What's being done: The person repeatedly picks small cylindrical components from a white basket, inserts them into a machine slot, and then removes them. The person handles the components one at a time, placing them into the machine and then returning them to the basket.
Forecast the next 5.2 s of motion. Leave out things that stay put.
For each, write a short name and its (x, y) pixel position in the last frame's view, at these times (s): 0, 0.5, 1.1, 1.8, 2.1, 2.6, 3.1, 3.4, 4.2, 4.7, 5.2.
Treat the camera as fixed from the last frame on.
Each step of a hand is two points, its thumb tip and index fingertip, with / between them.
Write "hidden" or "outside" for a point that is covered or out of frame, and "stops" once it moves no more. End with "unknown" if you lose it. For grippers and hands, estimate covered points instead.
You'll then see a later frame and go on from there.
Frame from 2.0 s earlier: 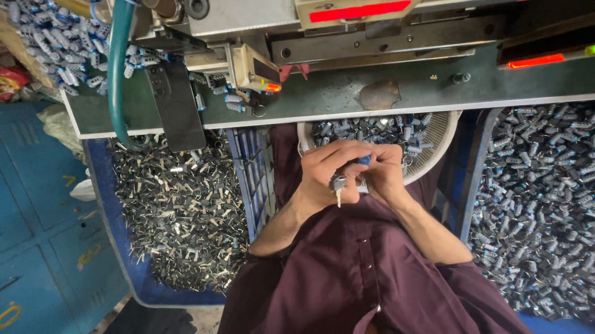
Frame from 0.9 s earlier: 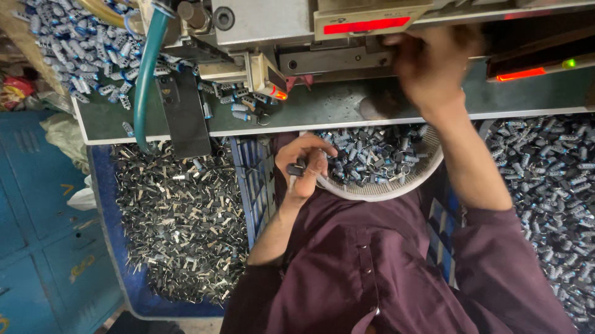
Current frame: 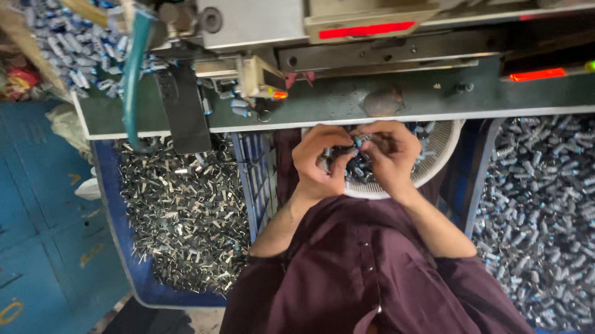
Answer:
grey lock cylinder with blue cap: (362, 141) (378, 132) hidden hidden hidden hidden hidden hidden hidden hidden hidden
grey lock cylinder with blue cap: hidden hidden hidden hidden hidden hidden (389, 138) (383, 130) (414, 85) hidden hidden
left hand: (347, 151)/(342, 143) (243, 188)/(239, 193) (346, 150)/(345, 139) (364, 161)/(368, 155) (355, 149)/(355, 145) (354, 155)/(361, 143) (373, 153)/(369, 142) (370, 141)/(366, 134) (332, 130)/(337, 126) (329, 140)/(339, 148) (345, 162)/(344, 163)
right hand: (364, 142)/(369, 129) (376, 136)/(386, 124) (413, 23)/(404, 29) (394, 142)/(393, 134) (370, 157)/(372, 137) (378, 157)/(379, 149) (385, 141)/(400, 133) (386, 130)/(399, 120) (407, 89)/(436, 76) (417, 43)/(401, 41) (352, 157)/(350, 142)

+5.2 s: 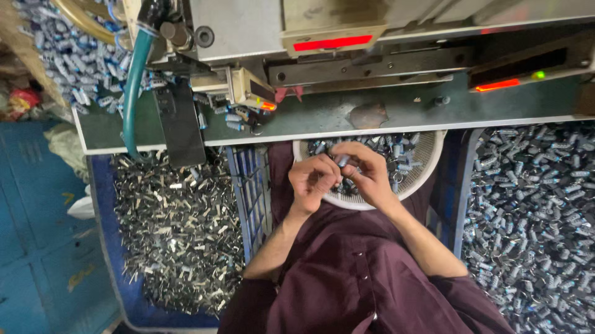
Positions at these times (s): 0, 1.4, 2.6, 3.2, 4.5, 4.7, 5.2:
left hand: (335, 173)/(334, 174) (330, 175)/(331, 172) (348, 169)/(345, 164) (347, 177)/(344, 164) (344, 144)/(341, 140) (345, 151)/(342, 147) (346, 172)/(344, 163)
right hand: (342, 169)/(339, 155) (391, 43)/(378, 44) (358, 163)/(367, 155) (355, 173)/(350, 157) (395, 63)/(383, 60) (389, 140)/(383, 141) (360, 170)/(362, 162)

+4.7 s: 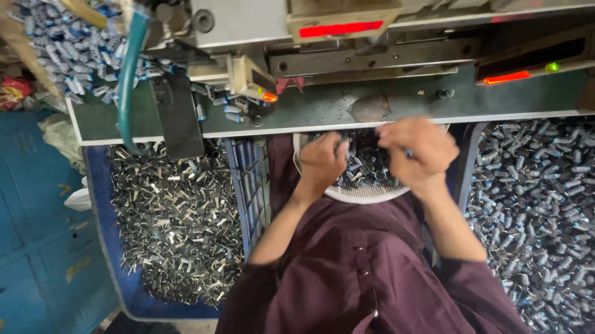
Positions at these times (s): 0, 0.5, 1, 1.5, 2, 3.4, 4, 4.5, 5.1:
grey lock cylinder with blue cap: hidden (355, 158) (359, 160) (389, 67) hidden hidden hidden hidden hidden
left hand: (345, 144)/(342, 140) (346, 165)/(344, 156) (337, 178)/(345, 169) (330, 165)/(336, 167) (327, 165)/(331, 173) outside/(176, 1) outside outside/(186, 2) outside
right hand: (390, 133)/(384, 133) (360, 163)/(362, 155) (361, 157)/(370, 153) (402, 76)/(407, 69) (387, 105)/(380, 92) (395, 28)/(389, 31) (385, 92)/(388, 88) (341, 164)/(340, 167) (340, 171)/(337, 172)

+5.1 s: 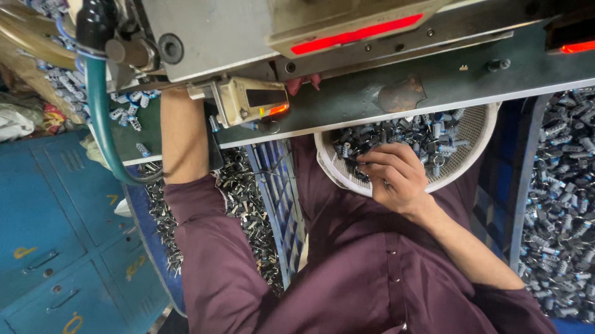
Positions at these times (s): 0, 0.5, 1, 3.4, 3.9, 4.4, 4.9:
grey lock cylinder with blue cap: hidden hidden hidden hidden hidden (388, 151) (405, 138)
left hand: outside/(180, 0) outside outside (371, 158)/(373, 152) (369, 154)/(374, 149) (382, 158)/(374, 147) (371, 183)/(374, 169)
right hand: (370, 165)/(367, 169) (373, 162)/(368, 167) (371, 168)/(365, 169) outside (387, 163)/(384, 143) (394, 149)/(401, 142) (406, 136)/(409, 129)

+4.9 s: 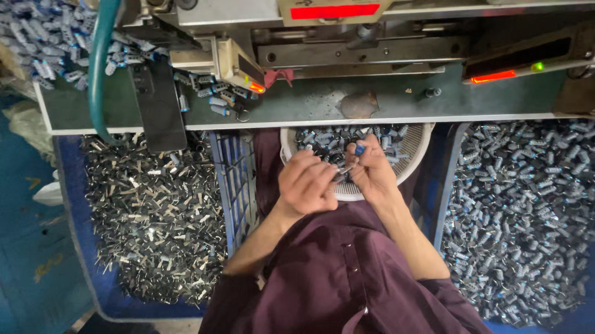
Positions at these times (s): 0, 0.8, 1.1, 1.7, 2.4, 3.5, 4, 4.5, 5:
grey lock cylinder with blue cap: (359, 149) (375, 23) hidden hidden hidden hidden hidden hidden hidden
left hand: (328, 180)/(332, 168) (328, 163)/(329, 155) (322, 158)/(319, 151) (332, 162)/(322, 162) (328, 157)/(328, 153) (350, 162)/(351, 149) (345, 162)/(343, 154) (320, 176)/(322, 171) (321, 170)/(319, 184)
right hand: (360, 148)/(363, 142) (397, 15)/(381, 13) (336, 148)/(339, 140) (348, 152)/(364, 144) (384, 27)/(378, 29) (362, 170)/(369, 150) (356, 159)/(359, 149) (363, 153)/(370, 151) (387, 25)/(389, 25)

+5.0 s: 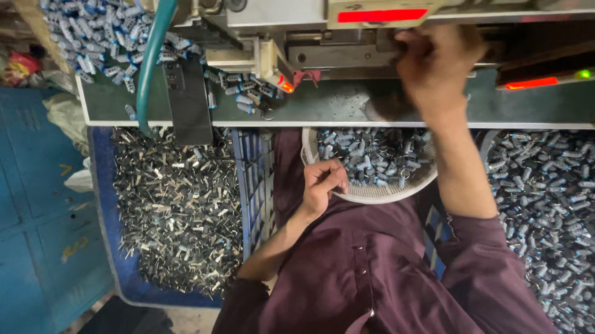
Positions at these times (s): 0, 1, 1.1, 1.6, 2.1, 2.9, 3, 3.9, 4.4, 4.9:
grey lock cylinder with blue cap: hidden (370, 158) (366, 159) (408, 67) hidden hidden hidden hidden hidden hidden
left hand: (341, 170)/(338, 184) (359, 163)/(355, 157) (354, 164)/(352, 158) (341, 171)/(341, 166) (363, 171)/(365, 162) (357, 167)/(355, 159) (359, 166)/(357, 158) (347, 168)/(350, 175) (346, 164)/(344, 155) (331, 175)/(339, 164)
right hand: (419, 27)/(421, 27) (370, 160)/(386, 152) (367, 162)/(385, 154) (415, 58)/(428, 59) (422, 67)/(404, 61) (370, 163)/(384, 159) (367, 160)/(385, 155) (420, 74)/(406, 76) (354, 164)/(355, 157) (347, 166)/(356, 157)

